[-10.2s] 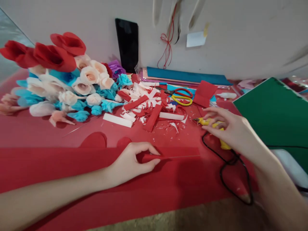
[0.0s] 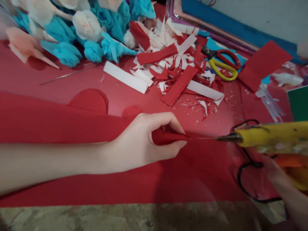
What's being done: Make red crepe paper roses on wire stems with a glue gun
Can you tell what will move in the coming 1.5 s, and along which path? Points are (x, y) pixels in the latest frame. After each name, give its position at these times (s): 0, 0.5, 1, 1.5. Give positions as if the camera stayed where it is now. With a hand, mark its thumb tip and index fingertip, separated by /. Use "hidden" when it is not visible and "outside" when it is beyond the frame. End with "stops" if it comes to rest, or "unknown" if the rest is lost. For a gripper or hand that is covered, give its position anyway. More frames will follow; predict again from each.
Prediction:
yellow hot glue gun: hidden (254, 117) (302, 123) (302, 123)
red crepe paper rosebud on wire stem: (174, 137) (174, 137) (189, 164) (187, 156)
left hand: (182, 143)/(181, 138) (183, 143)/(181, 138) (195, 170)/(200, 168) (188, 164)/(191, 161)

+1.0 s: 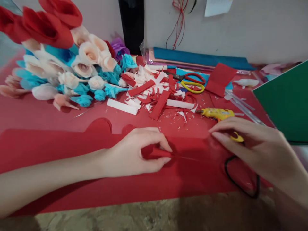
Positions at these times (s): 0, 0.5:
right hand: (217, 134)/(214, 135) (186, 117)/(184, 122)

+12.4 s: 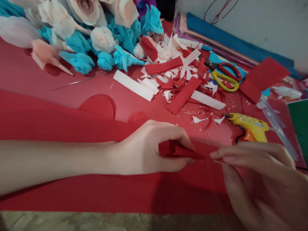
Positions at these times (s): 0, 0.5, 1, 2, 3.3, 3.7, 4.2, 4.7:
red crepe paper rosebud on wire stem: (185, 153) (186, 155) (185, 153) (186, 152) (184, 148) (186, 148) (215, 145) hidden
left hand: (186, 159)/(189, 154) (190, 161)/(194, 156) (191, 163)/(193, 157) (190, 161)/(193, 155) (195, 157)/(198, 151) (191, 157)/(201, 152) (213, 151)/(242, 151) unknown
right hand: (225, 164)/(221, 161) (207, 159)/(210, 150) (202, 160)/(205, 151) (199, 158)/(201, 145) (251, 140)/(244, 143) (226, 141)/(214, 144) (262, 130)/(232, 140) outside/(273, 117)

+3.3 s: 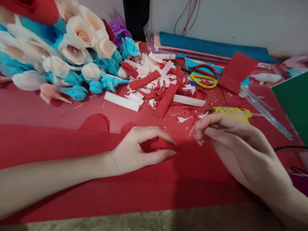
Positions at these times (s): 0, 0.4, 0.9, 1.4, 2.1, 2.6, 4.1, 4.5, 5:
red crepe paper rosebud on wire stem: (164, 146) (164, 145) (172, 138) (163, 76) (234, 95) (236, 120) (257, 141) (265, 141) hidden
left hand: (173, 151)/(175, 146) (170, 152)/(176, 147) (174, 143)/(188, 139) (150, 88)/(179, 78) unknown
right hand: (207, 130)/(201, 133) (192, 134)/(184, 138) (211, 121)/(197, 132) (243, 94)/(228, 108) (264, 124)/(256, 128) unknown

